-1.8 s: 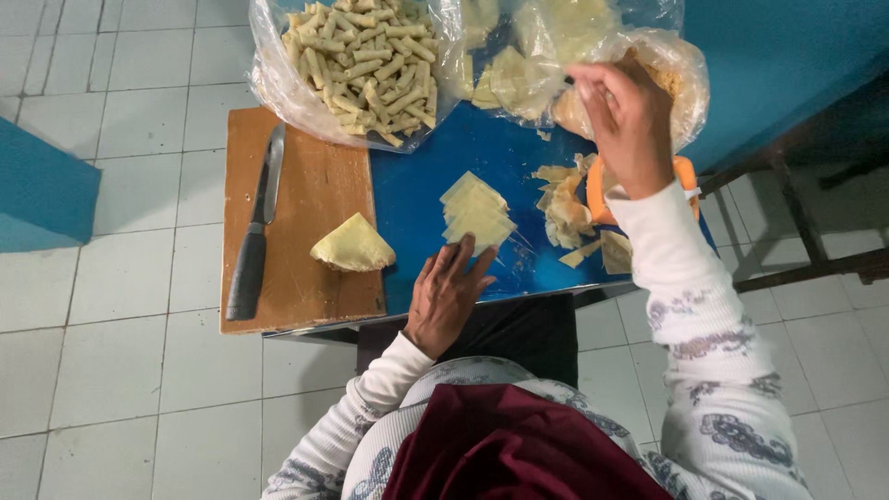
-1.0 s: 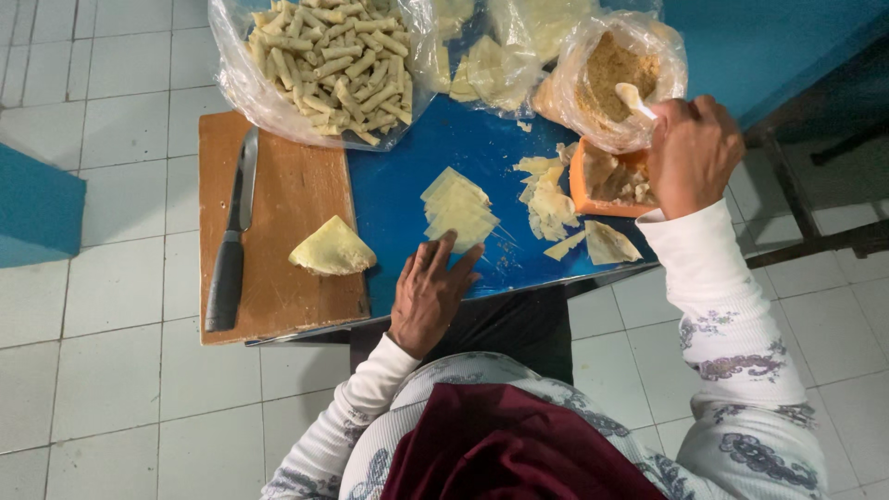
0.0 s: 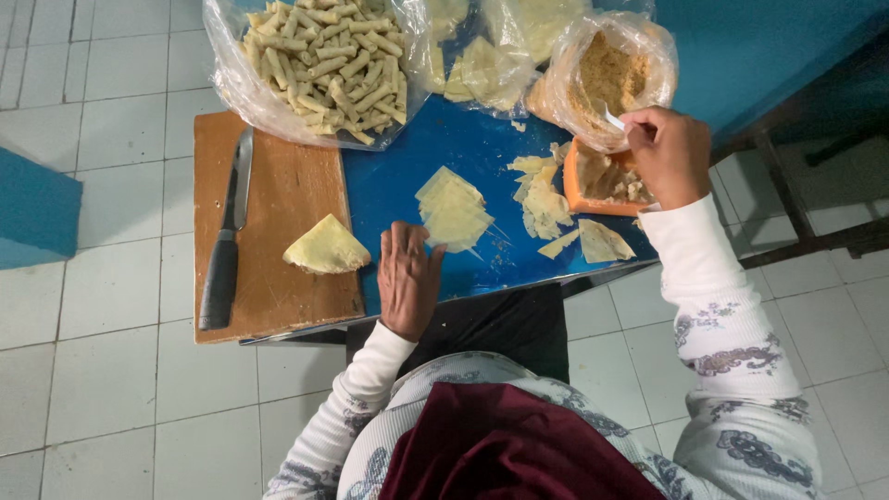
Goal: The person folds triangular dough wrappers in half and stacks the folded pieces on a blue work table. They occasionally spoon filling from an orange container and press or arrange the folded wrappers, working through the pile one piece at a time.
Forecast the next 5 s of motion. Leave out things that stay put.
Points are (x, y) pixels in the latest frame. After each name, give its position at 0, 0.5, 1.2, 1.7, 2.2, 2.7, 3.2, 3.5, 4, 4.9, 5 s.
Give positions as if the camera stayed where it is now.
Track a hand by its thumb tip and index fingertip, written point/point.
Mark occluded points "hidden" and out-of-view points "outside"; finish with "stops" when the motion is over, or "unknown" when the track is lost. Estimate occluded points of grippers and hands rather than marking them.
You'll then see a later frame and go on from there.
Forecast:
white plastic spoon: (615, 121) (566, 148) (471, 232) (572, 145) (594, 100) stops
left hand: (441, 249)/(426, 235) (438, 247)/(423, 237) (433, 242)/(426, 236) (434, 234)/(431, 230) (444, 235)/(439, 221) (455, 254)/(444, 227) (460, 256)/(453, 229) (447, 228)/(454, 223) (456, 229)/(456, 227) (441, 241)/(441, 226) (446, 246)/(445, 227)
right hand: (633, 125)/(630, 118) (596, 168)/(587, 156) (511, 240)/(497, 229) (609, 173)/(603, 161) (499, 220)/(493, 209) (487, 233)/(476, 219) (478, 227)/(473, 219) (471, 218)/(472, 206) (466, 233)/(467, 222) (477, 227)/(459, 204) (477, 221)/(454, 195)

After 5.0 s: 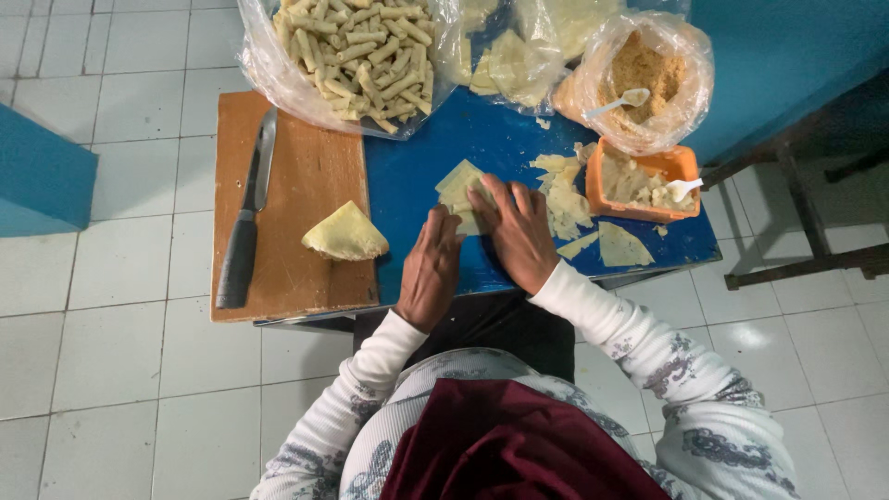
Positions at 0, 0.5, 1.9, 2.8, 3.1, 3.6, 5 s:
white plastic spoon: (621, 101) (621, 101) (621, 101) (663, 95) (661, 111) (644, 122) (483, 213)
left hand: (459, 240)/(459, 221) (479, 255)/(475, 220) (481, 255)/(480, 224) (464, 246)/(464, 224) (446, 230)/(435, 219) (441, 225)/(433, 217) (452, 217)/(443, 204)
right hand: (491, 217)/(470, 190) (469, 202)/(445, 169) (675, 33)/outside (680, 112)/(685, 105) (683, 124)/(686, 122) (676, 135)/(675, 132) (532, 211)/(525, 205)

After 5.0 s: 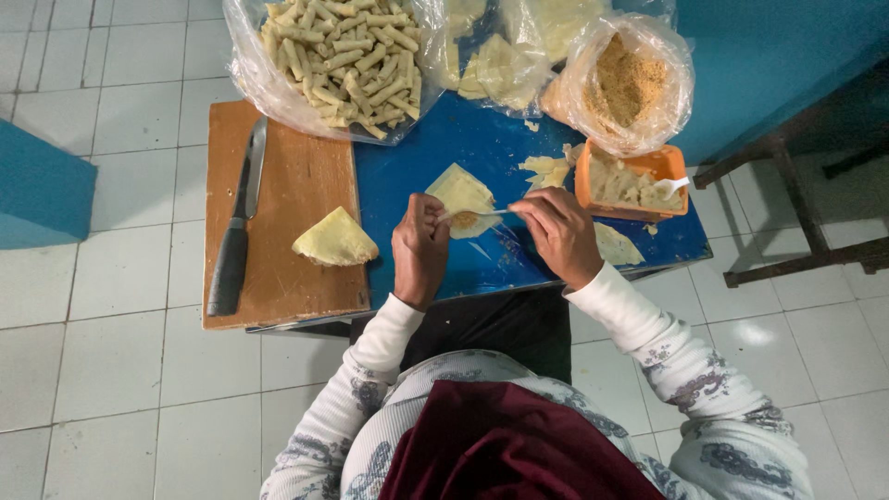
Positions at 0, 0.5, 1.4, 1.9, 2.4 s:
white plastic spoon: (476, 215) (582, 147) (618, 108) stops
left hand: (446, 220)/(437, 208) (442, 224)/(436, 206) (457, 230)/(450, 209) (469, 245)/(462, 218) (454, 208)/(456, 209)
right hand: (526, 212)/(518, 207) (632, 166)/(628, 158) (500, 216)/(498, 210) (492, 221)/(485, 213) (478, 211)/(473, 203)

